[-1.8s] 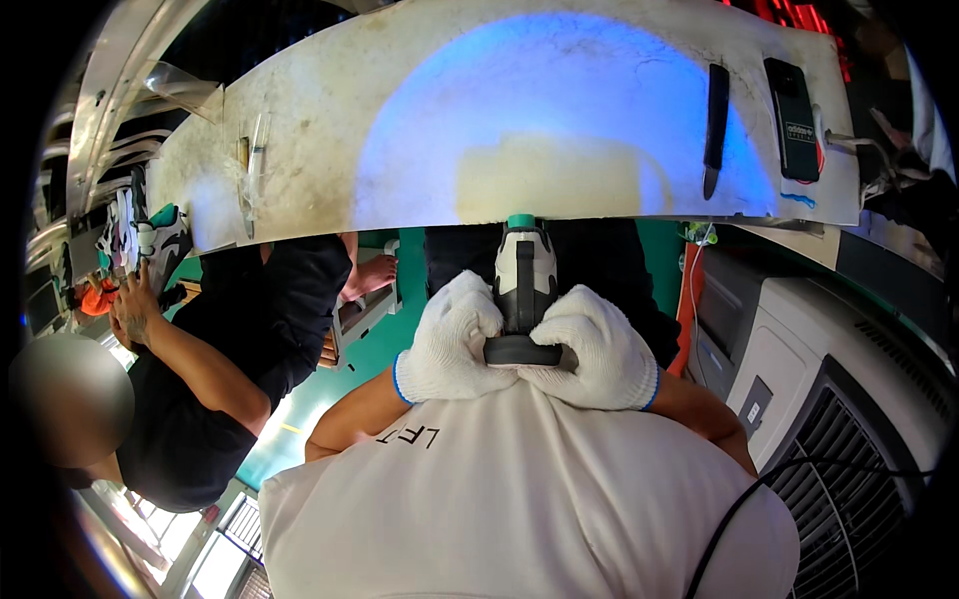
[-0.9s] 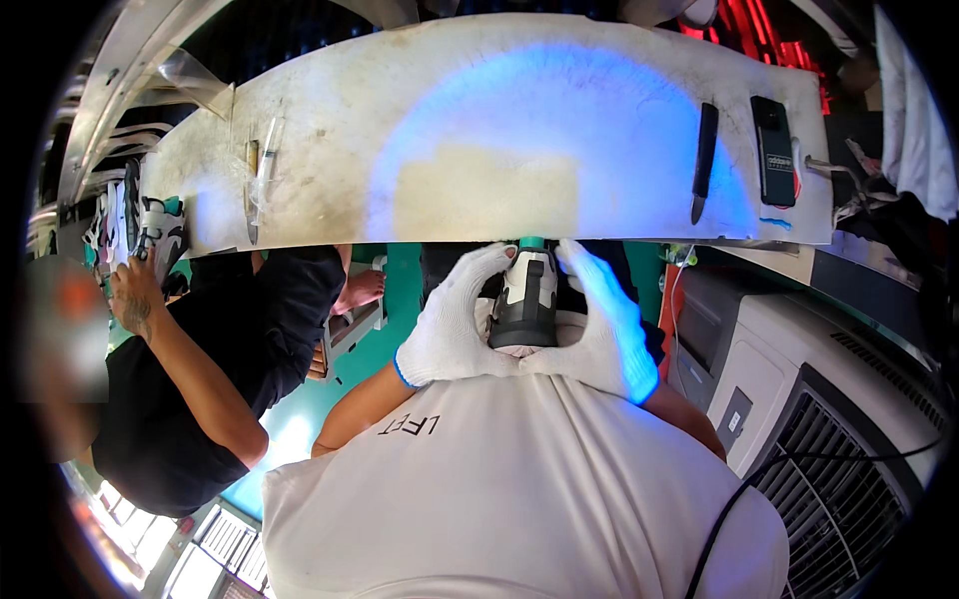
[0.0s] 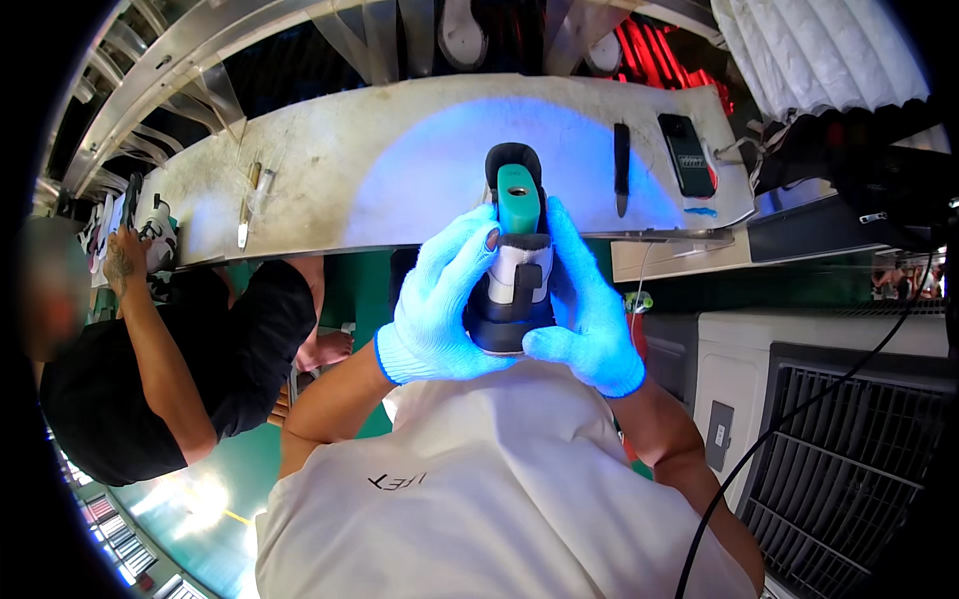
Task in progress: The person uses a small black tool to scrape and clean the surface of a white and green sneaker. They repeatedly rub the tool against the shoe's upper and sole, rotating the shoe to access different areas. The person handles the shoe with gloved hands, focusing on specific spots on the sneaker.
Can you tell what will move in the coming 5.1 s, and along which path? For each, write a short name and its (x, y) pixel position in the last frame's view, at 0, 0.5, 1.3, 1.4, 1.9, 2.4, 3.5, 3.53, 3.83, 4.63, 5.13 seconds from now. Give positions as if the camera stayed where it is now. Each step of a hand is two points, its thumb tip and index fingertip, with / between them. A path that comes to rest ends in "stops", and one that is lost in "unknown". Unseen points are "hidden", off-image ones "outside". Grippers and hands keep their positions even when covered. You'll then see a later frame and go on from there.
white, grey and black sneaker on a green last: (512, 262) (522, 255) (425, 224) (419, 225) (398, 203) (418, 174) (388, 167) (380, 168) (400, 170) (406, 168) (418, 172)
small black-handled scraping knife: (622, 166) (622, 166) (622, 166) (622, 166) (622, 166) (541, 153) (468, 161) (468, 147) (485, 108) (505, 117) (526, 132)
left hand: (530, 329)/(500, 225) (543, 318)/(534, 249) (453, 307)/(350, 197) (450, 312)/(347, 205) (398, 285)/(349, 173) (400, 261)/(380, 122) (389, 237)/(368, 114) (386, 233)/(366, 112) (403, 244)/(382, 111) (418, 247)/(407, 110) (428, 248)/(426, 116)
right hand: (524, 340)/(549, 207) (524, 341)/(559, 214) (456, 309)/(495, 173) (442, 303)/(467, 169) (594, 138)/(632, 112) (524, 118)/(518, 127) (463, 71)/(450, 86) (455, 78)/(439, 92) (487, 37)/(470, 76) (523, 56)/(491, 78) (528, 57)/(507, 90)

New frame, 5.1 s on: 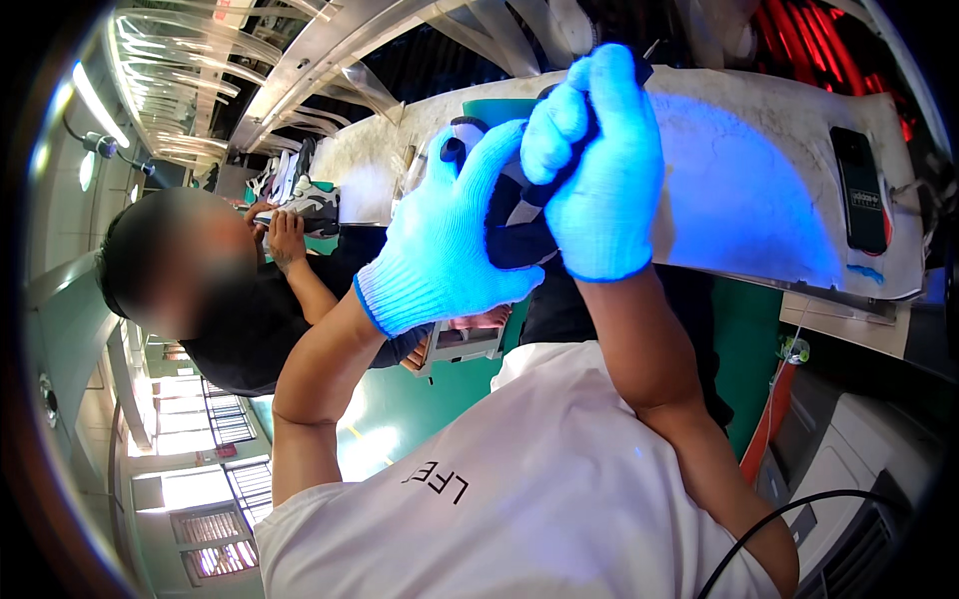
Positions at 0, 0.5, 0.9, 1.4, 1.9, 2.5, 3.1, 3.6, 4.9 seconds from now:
white, grey and black sneaker on a green last: (512, 187) (508, 195) (506, 190) (496, 202) (496, 204) (501, 206) (497, 212) (516, 197) (563, 182)
small black-handled scraping knife: (560, 168) (518, 97) (479, 109) (426, 173) (479, 174) (439, 175) (456, 188) (607, 115) (710, 188)
left hand: (525, 263)/(515, 129) (528, 258)/(524, 150) (515, 263)/(495, 155) (518, 277)/(491, 178) (510, 270)/(464, 188) (509, 270)/(467, 189) (513, 277)/(466, 197) (509, 269)/(468, 187) (575, 211)/(562, 127)
right hand: (607, 56)/(585, 100) (596, 46)/(565, 102) (616, 62)/(580, 116) (613, 72)/(576, 111) (595, 57)/(582, 104) (573, 53)/(530, 112) (547, 62)/(546, 109) (585, 87)/(603, 94) (680, 144)/(686, 153)

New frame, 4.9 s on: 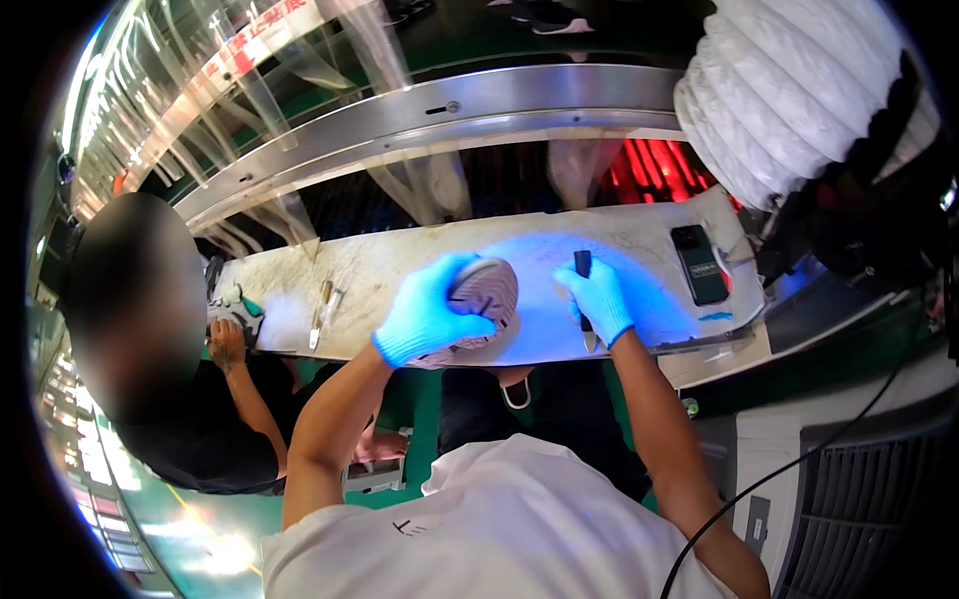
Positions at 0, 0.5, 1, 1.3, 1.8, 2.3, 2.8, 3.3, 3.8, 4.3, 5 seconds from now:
white, grey and black sneaker on a green last: (479, 307) (500, 311) (519, 310) (512, 310) (513, 307) (511, 314) (513, 320) (515, 327) (513, 331) (509, 326) (513, 314)
small black-handled scraping knife: (584, 297) (574, 291) (584, 284) (572, 278) (570, 281) (555, 289) (636, 277) (641, 290) (641, 290) (641, 290) (610, 313)
left hand: (491, 327)/(477, 266) (457, 364)/(454, 297) (516, 357)/(519, 260) (518, 360)/(520, 264) (521, 357)/(522, 257) (520, 352)/(529, 274) (524, 355)/(533, 290) (516, 371)/(529, 313) (515, 376)/(526, 319) (517, 372)/(524, 307) (527, 348)/(478, 255)
right hand: (558, 270)/(562, 276) (539, 270)/(549, 276) (556, 254)/(562, 259) (606, 211)/(576, 230) (626, 227)/(582, 249) (601, 220)/(567, 255) (619, 276)/(650, 244) (523, 364)/(552, 310) (548, 372)/(541, 320) (544, 360)/(535, 319) (595, 274)/(598, 279)

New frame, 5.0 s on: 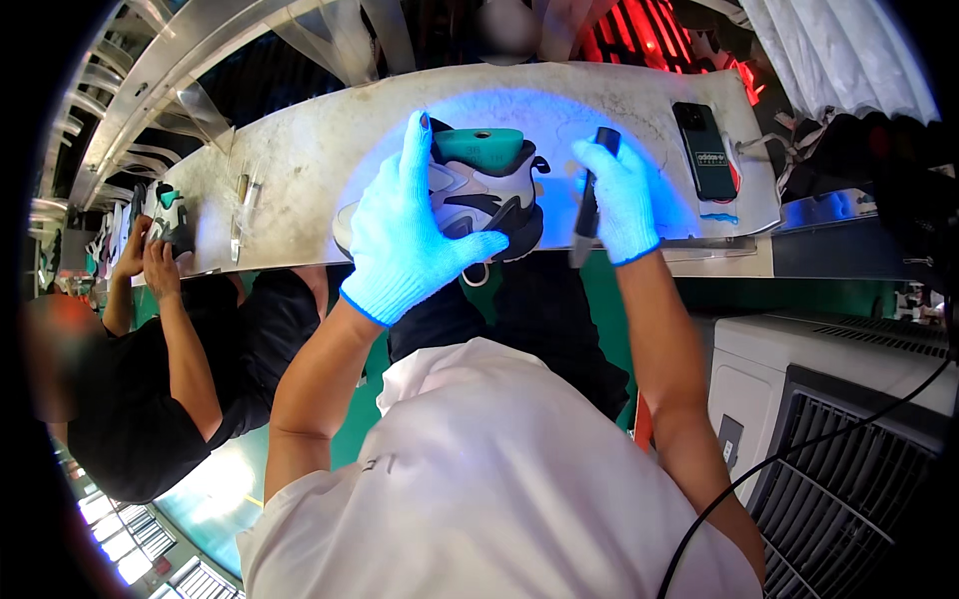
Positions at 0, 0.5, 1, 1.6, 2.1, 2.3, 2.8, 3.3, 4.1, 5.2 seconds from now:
white, grey and black sneaker on a green last: (468, 195) (470, 214) (469, 230) (458, 222) (459, 208) (439, 228) (427, 231) (424, 234) (434, 186) (415, 255)
small black-handled scraping knife: (593, 195) (548, 216) (557, 231) (566, 204) (545, 198) (533, 195) (514, 179) (460, 179) (516, 123) (516, 123)
left hand: (486, 238)/(417, 115) (492, 257)/(435, 136) (507, 267)/(442, 167) (442, 224)/(416, 163) (442, 196)/(432, 162) (453, 271)/(430, 223) (432, 307)/(410, 245) (429, 307)/(409, 249) (357, 181)/(348, 158) (344, 244)/(339, 204)
right hand: (576, 144)/(580, 150) (530, 192)/(523, 179) (555, 196)/(550, 201) (558, 145)/(536, 159) (513, 156)/(501, 168) (513, 163)/(499, 177) (491, 166)/(487, 194) (407, 191)/(421, 201) (457, 240)/(481, 164) (483, 275)/(472, 208)

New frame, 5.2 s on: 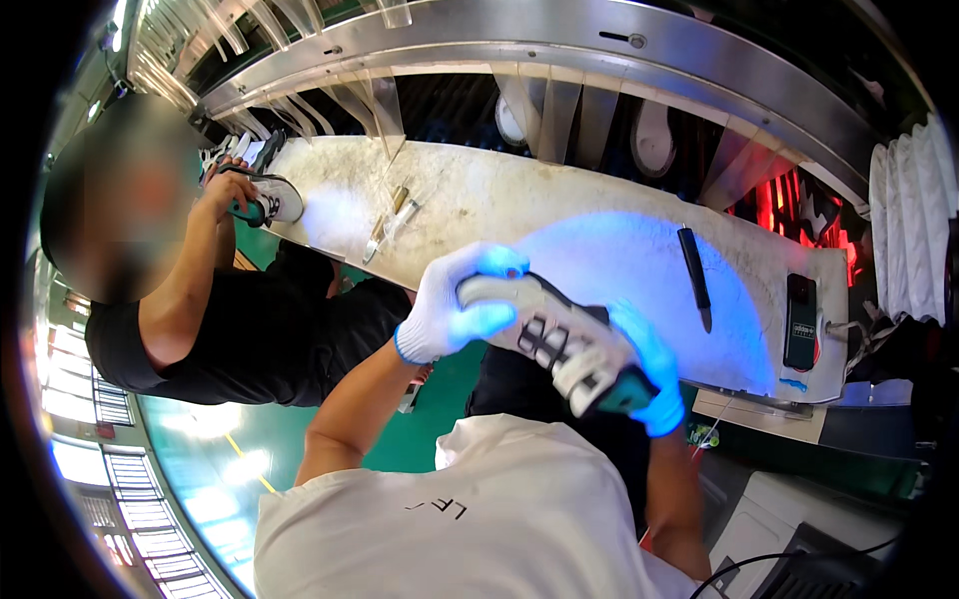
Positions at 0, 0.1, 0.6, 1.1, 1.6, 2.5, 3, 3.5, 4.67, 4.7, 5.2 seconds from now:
white, grey and black sneaker on a green last: (557, 338) (572, 313) (589, 286) (606, 279) (609, 286) (612, 282) (609, 284) (607, 284) (602, 258) (603, 256) (577, 255)
small black-handled scraping knife: (695, 276) (695, 276) (695, 276) (695, 276) (695, 276) (694, 291) (687, 289) (730, 265) (666, 331) (668, 334) (754, 297)
left hand: (512, 308)/(512, 268) (508, 259)/(523, 259) (544, 285)/(534, 248) (604, 318)/(575, 231) (604, 312)/(580, 234) (610, 309)/(579, 227) (599, 320)/(573, 251) (598, 301)/(574, 237) (569, 293)/(564, 223) (571, 294)/(566, 223) (525, 297)/(532, 247)
right hand: (598, 374)/(613, 316) (621, 354)/(626, 301) (635, 291)/(632, 258) (637, 300)/(635, 260) (695, 255)/(726, 240) (741, 257)/(715, 266) (732, 262)/(711, 279) (732, 208)/(713, 232) (640, 323)/(652, 316) (641, 324)/(653, 317) (727, 268)/(753, 257)

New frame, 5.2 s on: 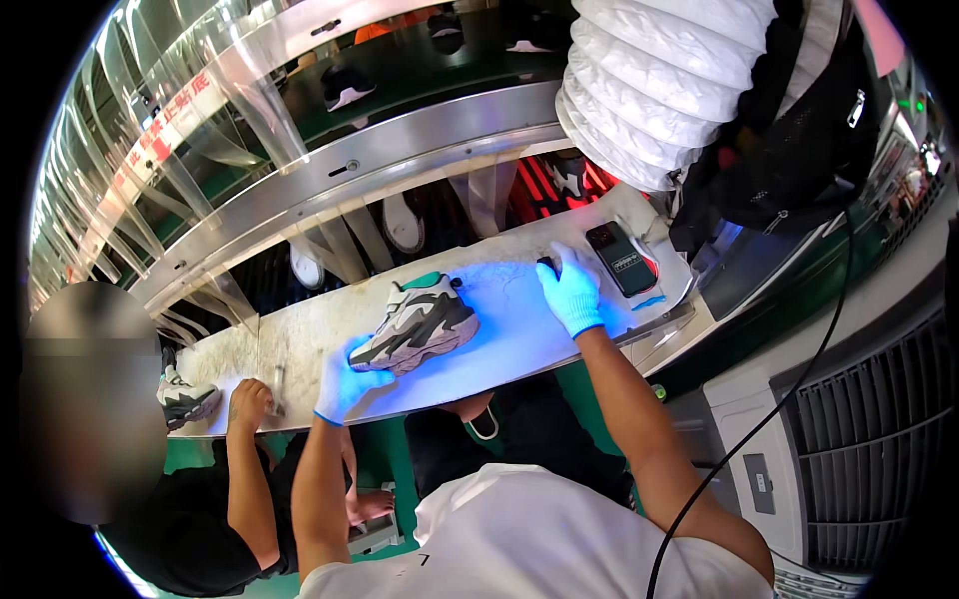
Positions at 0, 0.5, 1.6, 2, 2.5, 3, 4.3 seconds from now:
white, grey and black sneaker on a green last: (415, 326) (290, 71) hidden hidden hidden hidden hidden
small black-handled scraping knife: (548, 268) (558, 268) (560, 265) (562, 266) (564, 269) (571, 275) (538, 296)
white, grey and black sneaker on a green last: (402, 225) (402, 225) (402, 225) (402, 225) (402, 225) (409, 228) (455, 368)
left hand: (393, 377)/(382, 339) (281, 137)/(256, 129) (397, 98)/(387, 93) (362, 96)/(351, 100) (321, 150)/(320, 126) (440, 211)/(414, 207) (460, 415)/(473, 398)
right hand: (540, 266)/(556, 243) (551, 275)/(566, 255) (564, 262)/(573, 247) (570, 261)/(578, 248) (563, 275)/(574, 260) (572, 278)/(581, 261) (520, 38)/(524, 33)

